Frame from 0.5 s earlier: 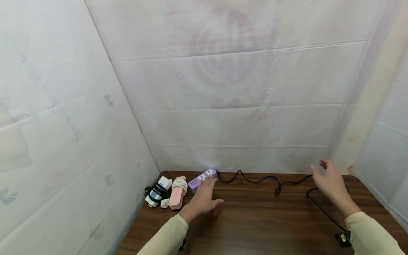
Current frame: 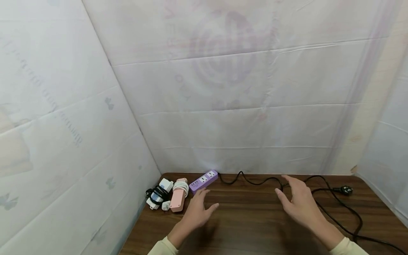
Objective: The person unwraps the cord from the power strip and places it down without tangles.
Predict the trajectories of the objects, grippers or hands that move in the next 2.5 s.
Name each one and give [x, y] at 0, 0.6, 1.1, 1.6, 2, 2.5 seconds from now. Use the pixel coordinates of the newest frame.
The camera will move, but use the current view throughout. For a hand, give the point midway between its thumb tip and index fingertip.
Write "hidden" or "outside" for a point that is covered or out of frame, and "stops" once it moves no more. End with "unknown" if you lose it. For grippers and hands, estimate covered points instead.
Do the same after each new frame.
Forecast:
left hand: [209, 198] [195, 197] [175, 198] [174, 196] stops
right hand: [275, 183] [268, 192] [270, 197] [268, 202] stops

